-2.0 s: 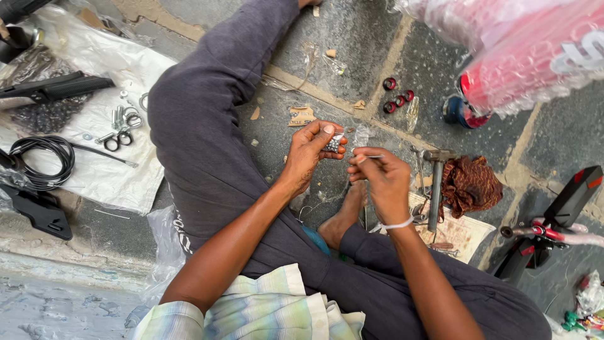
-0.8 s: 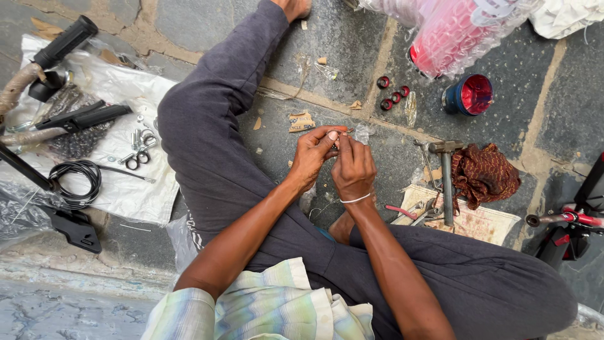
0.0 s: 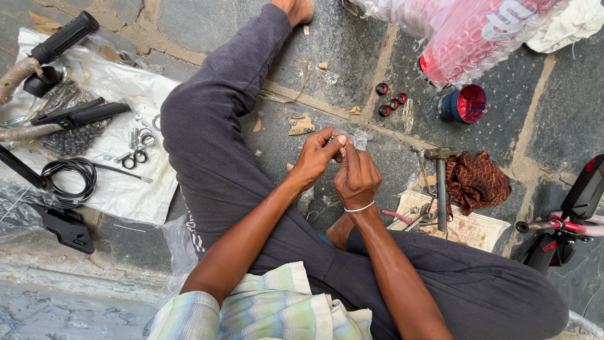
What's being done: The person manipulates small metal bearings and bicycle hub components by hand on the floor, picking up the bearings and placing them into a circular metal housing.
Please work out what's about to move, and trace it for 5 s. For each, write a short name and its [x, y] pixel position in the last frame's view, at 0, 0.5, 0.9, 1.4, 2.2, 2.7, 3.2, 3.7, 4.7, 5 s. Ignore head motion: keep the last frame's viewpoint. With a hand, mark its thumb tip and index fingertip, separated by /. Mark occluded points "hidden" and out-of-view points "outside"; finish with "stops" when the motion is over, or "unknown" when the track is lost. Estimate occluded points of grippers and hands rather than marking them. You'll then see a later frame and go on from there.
small clear plastic packet: [339, 146] [333, 145] [324, 138] [329, 142] [343, 162] [349, 167] [353, 176] [360, 174] [369, 169] [351, 162]
bunch of steel ball bearings: [333, 145] [329, 143] [321, 137] [328, 147] [340, 165] [347, 170] [351, 177] [354, 175] [350, 165] [349, 162]
left hand: [345, 137]/[348, 144] [337, 139]/[335, 141] [327, 131]/[329, 135] [332, 136]/[329, 143] [344, 153]/[349, 160] [353, 157]/[352, 170] [357, 161]/[356, 179] [359, 173]/[360, 180] [371, 175]/[379, 176] [335, 134]/[371, 143]
right hand: [347, 150]/[350, 142] [344, 142]/[346, 147] [332, 137]/[336, 140] [335, 142]/[338, 147] [358, 159]/[357, 151] [361, 173]/[366, 174] [381, 178]/[378, 171] [368, 178]/[369, 172] [381, 170]/[370, 170] [361, 167]/[371, 156]

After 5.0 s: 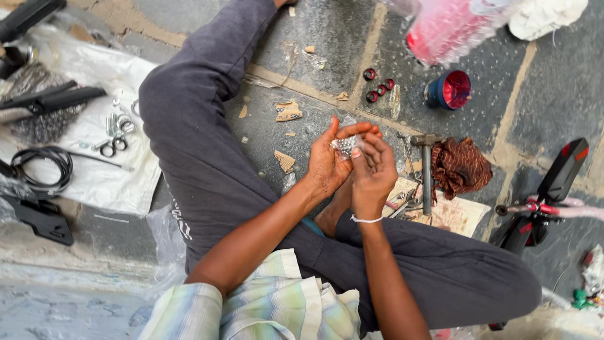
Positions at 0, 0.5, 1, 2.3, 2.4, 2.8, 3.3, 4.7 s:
small clear plastic packet: [347, 145] [342, 146] [342, 145] [348, 142] [347, 144] [345, 144] [345, 146] [356, 154]
bunch of steel ball bearings: [344, 145] [342, 146] [339, 144] [333, 140] [334, 142] [331, 142] [333, 144] [327, 124]
left hand: [331, 117]/[368, 126] [334, 120]/[357, 135] [332, 117]/[354, 131] [332, 114]/[351, 125] [332, 118]/[349, 130] [329, 116]/[347, 127] [331, 119]/[350, 130] [329, 103]/[337, 117]
right hand: [358, 151]/[367, 139] [351, 151]/[353, 148] [352, 151]/[354, 147] [358, 151]/[359, 148] [358, 150]/[360, 148] [358, 151]/[359, 147] [357, 151]/[359, 147] [347, 147]/[348, 145]

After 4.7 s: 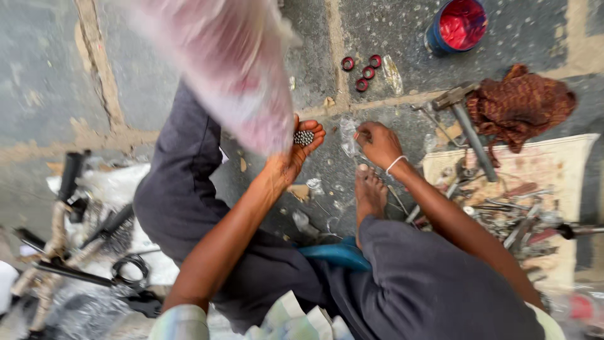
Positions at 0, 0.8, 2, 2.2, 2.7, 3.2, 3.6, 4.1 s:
small clear plastic packet: [360, 144] [404, 118] stops
bunch of steel ball bearings: [303, 138] [312, 141] [320, 144] [321, 147] [320, 145] [327, 144] [322, 147] [328, 143]
left hand: [295, 116]/[311, 125] [318, 140]/[322, 135] [318, 136]/[328, 132] [319, 141]/[328, 135] [318, 143]/[323, 139] stops
right hand: [351, 138]/[356, 132] [337, 119]/[321, 127] [339, 126]/[327, 137] [343, 121]/[328, 130] [342, 120]/[327, 130] [338, 126]/[327, 133] [346, 120]/[332, 129] [338, 123]/[327, 132]

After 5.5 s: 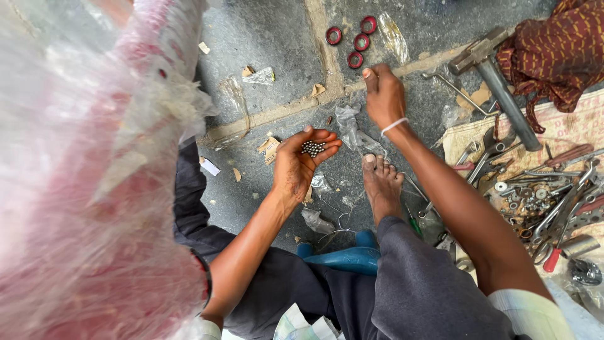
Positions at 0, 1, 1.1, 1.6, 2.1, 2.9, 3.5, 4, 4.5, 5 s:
bunch of steel ball bearings: [312, 148] [309, 148] [309, 147] [316, 145] [323, 143] [323, 134] stops
red-greased metal bearing cup: [355, 60] [314, 135] [315, 135] [321, 133] [329, 134] [328, 122] [340, 122] stops
left hand: [308, 129]/[324, 136] [305, 126]/[316, 131] [306, 124]/[318, 127] [313, 121]/[325, 126] [321, 119]/[332, 125] [314, 110]/[329, 115] [322, 110]/[337, 117] stops
right hand: [365, 68]/[368, 75] [322, 147]/[321, 116] [328, 147]/[327, 120] [344, 130]/[335, 126] [351, 134]/[337, 124] [363, 154]/[333, 124] [363, 156]/[335, 125] [369, 152]/[343, 125] [360, 151]/[334, 125] [355, 145]/[345, 121]

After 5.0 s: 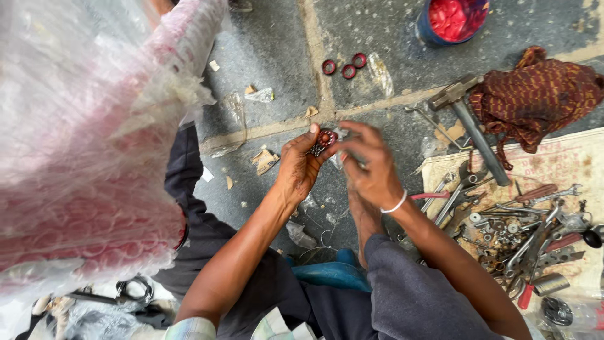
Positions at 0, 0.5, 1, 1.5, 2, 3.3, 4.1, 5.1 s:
bunch of steel ball bearings: [316, 149] [319, 148] [319, 149] [327, 141] [324, 138] [326, 141] [325, 144] [317, 148]
red-greased metal bearing cup: [327, 138] [337, 132] [355, 85] stops
left hand: [312, 125]/[325, 133] [312, 124]/[326, 135] [318, 143]/[326, 136] [321, 140]/[326, 134] [319, 135]/[323, 130] [319, 140]/[327, 133] [321, 138]/[330, 131] [319, 127]/[327, 133]
right hand: [342, 159]/[334, 134] [334, 143]/[354, 108] [344, 115]/[334, 119] [349, 120]/[329, 125] [359, 117]/[336, 120] [355, 116]/[334, 120] [356, 116]/[336, 121] [357, 106]/[347, 121]

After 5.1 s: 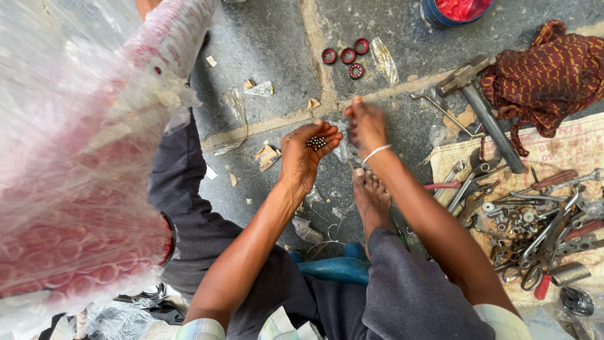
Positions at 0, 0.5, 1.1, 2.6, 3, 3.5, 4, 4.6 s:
bunch of steel ball bearings: [316, 143] [295, 131] [316, 142] [324, 137] [321, 137] [321, 140] [315, 142] [312, 153]
red-greased metal bearing cup: [329, 56] [325, 51] [319, 131] [320, 125] [317, 125] [321, 129] [320, 130] [367, 108]
left hand: [318, 121]/[326, 127] [284, 110]/[301, 115] [315, 118]/[325, 125] [316, 116]/[329, 119] [314, 116]/[325, 119] [317, 120]/[327, 125] [312, 120]/[324, 125] [305, 135]/[317, 139]
right hand: [357, 97]/[347, 114] [333, 68]/[330, 49] [331, 146]/[330, 112] [359, 151]/[329, 125] [359, 155]/[332, 124] [362, 160]/[332, 134] [347, 158]/[325, 131] [367, 108]/[375, 82]

